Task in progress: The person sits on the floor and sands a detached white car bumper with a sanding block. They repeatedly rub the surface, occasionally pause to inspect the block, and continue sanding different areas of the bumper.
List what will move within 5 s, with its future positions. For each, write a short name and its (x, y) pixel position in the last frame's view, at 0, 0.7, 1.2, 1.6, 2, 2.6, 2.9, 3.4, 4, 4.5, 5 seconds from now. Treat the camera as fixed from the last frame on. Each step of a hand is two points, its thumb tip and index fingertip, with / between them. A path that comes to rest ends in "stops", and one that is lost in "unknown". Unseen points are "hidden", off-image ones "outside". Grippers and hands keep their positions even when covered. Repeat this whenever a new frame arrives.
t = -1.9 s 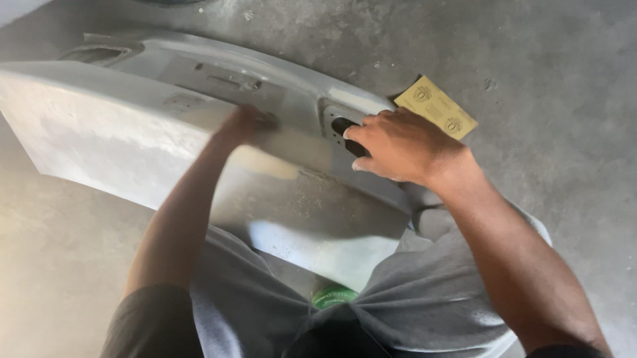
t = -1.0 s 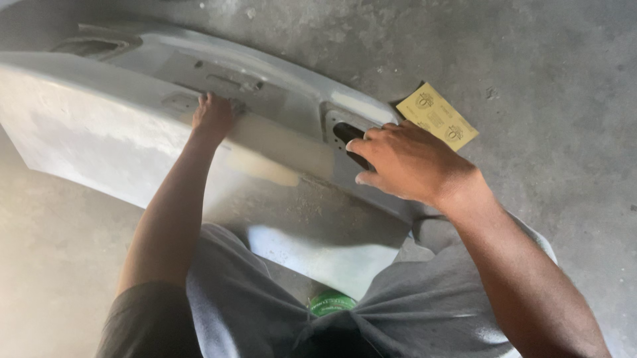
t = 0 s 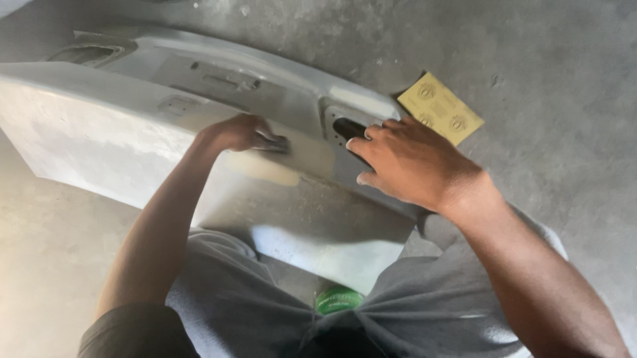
small gray sanding block: (273, 144) (232, 116) (278, 142) (254, 134) (244, 132) (210, 107) (258, 131) (222, 126) (254, 148) (253, 144) (179, 120)
left hand: (256, 131)/(256, 130) (242, 117)/(232, 106) (246, 137)/(258, 122) (231, 128)/(238, 120) (224, 129)/(237, 121) (212, 103)/(221, 91) (249, 132)/(260, 124) (216, 128)/(234, 118) (229, 152)/(262, 157) (229, 152)/(262, 152) (172, 128)/(194, 114)
right hand: (361, 180)/(356, 147) (359, 182)/(353, 151) (357, 186)/(353, 157) (362, 187)/(353, 155) (363, 190)/(355, 158) (368, 189)/(358, 153) (363, 186)/(354, 153) (366, 187)/(356, 152) (356, 190)/(361, 169) (352, 189)/(351, 165) (360, 183)/(357, 160)

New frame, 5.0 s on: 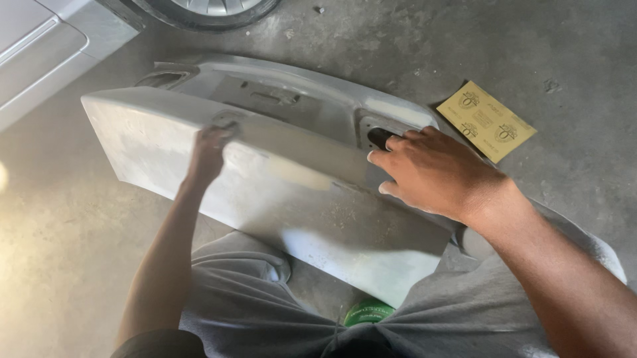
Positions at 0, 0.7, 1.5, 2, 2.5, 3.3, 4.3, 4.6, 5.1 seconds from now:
small gray sanding block: (227, 130) (223, 125) (304, 148) (246, 125) (239, 125) (286, 144) (238, 125) (337, 164) (260, 126)
left hand: (221, 137)/(240, 125) (205, 135)/(225, 117) (294, 147)/(311, 139) (242, 119)/(254, 108) (230, 128)/(249, 111) (274, 144)/(291, 135) (233, 122)/(249, 106) (331, 164)/(333, 156) (281, 130)/(273, 119)
right hand: (386, 187)/(383, 165) (386, 181)/(381, 160) (384, 186)/(384, 168) (396, 192)/(389, 168) (400, 186)/(402, 165) (392, 187)/(392, 166) (398, 184)/(395, 159) (395, 184)/(395, 164) (401, 188)/(397, 161)

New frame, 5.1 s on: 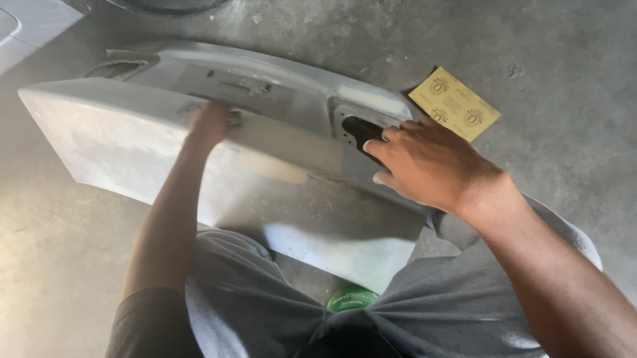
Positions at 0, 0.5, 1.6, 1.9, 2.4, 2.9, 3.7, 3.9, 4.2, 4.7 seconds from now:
small gray sanding block: (231, 118) (228, 117) (290, 129) (304, 142) (231, 125) (206, 121) (319, 157) (271, 129) (292, 143) (265, 130)
left hand: (254, 122)/(245, 111) (254, 112)/(250, 103) (299, 134)/(296, 132) (310, 148)/(308, 144) (246, 124)/(249, 111) (221, 118)/(230, 108) (313, 154)/(318, 143) (280, 132)/(280, 123) (294, 147)/(297, 140) (271, 131)/(265, 120)

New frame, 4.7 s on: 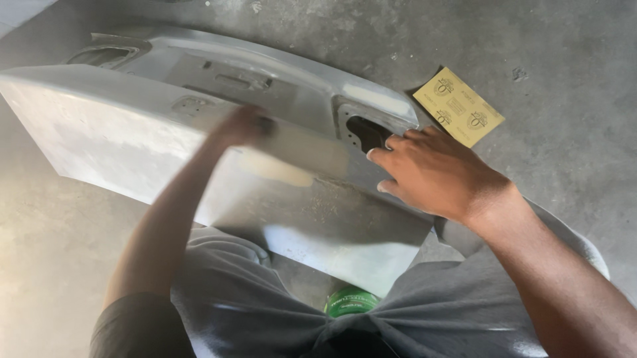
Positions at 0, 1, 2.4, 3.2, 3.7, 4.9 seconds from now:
small gray sanding block: (264, 126) (252, 116) (327, 145) (299, 149) (336, 169) (311, 173)
left hand: (271, 128)/(264, 116) (258, 106)/(257, 102) (325, 147)/(323, 144) (298, 149)/(306, 142) (319, 164)/(330, 161) (294, 166)/(303, 163)
right hand: (384, 187)/(378, 160) (390, 190)/(385, 163) (377, 190)/(375, 166) (377, 185)/(366, 158) (371, 186)/(368, 160) (383, 181)/(372, 153)

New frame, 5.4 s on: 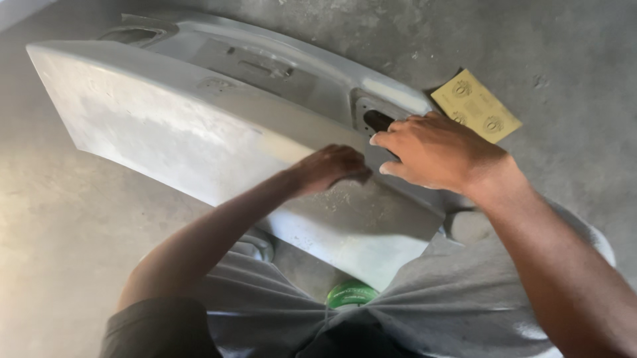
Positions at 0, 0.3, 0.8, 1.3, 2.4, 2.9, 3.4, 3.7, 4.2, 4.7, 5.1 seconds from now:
small gray sanding block: (360, 174) (219, 102) (293, 131) (338, 143) (342, 143) (365, 158) (323, 135) (254, 110) (296, 129) (328, 139) (296, 129)
left hand: (344, 168)/(359, 169) (212, 110)/(238, 100) (295, 135)/(299, 131) (332, 136)/(332, 131) (340, 139)/(341, 129) (353, 146)/(359, 138) (316, 133)/(320, 119) (261, 108)/(272, 97) (295, 125)/(299, 122) (316, 129)/(321, 129) (288, 119)/(298, 120)
right hand: (390, 166)/(379, 138) (417, 170)/(414, 147) (412, 173)/(404, 145) (408, 179)/(404, 153) (403, 171)/(402, 144) (405, 173)/(403, 148) (414, 178)/(409, 153) (423, 173)/(419, 146) (414, 168)/(410, 142) (418, 173)/(411, 146) (418, 173)/(414, 148)

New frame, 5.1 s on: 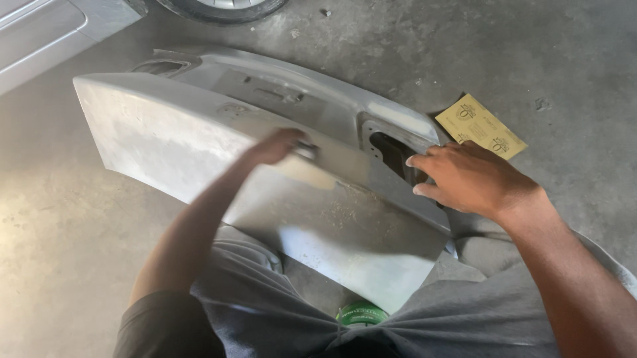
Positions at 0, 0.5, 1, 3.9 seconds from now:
small gray sanding block: (306, 150) (270, 130) (249, 120) (333, 147)
left hand: (298, 140)/(307, 142) (274, 130)/(280, 114) (251, 127)/(262, 111) (341, 153)/(339, 147)

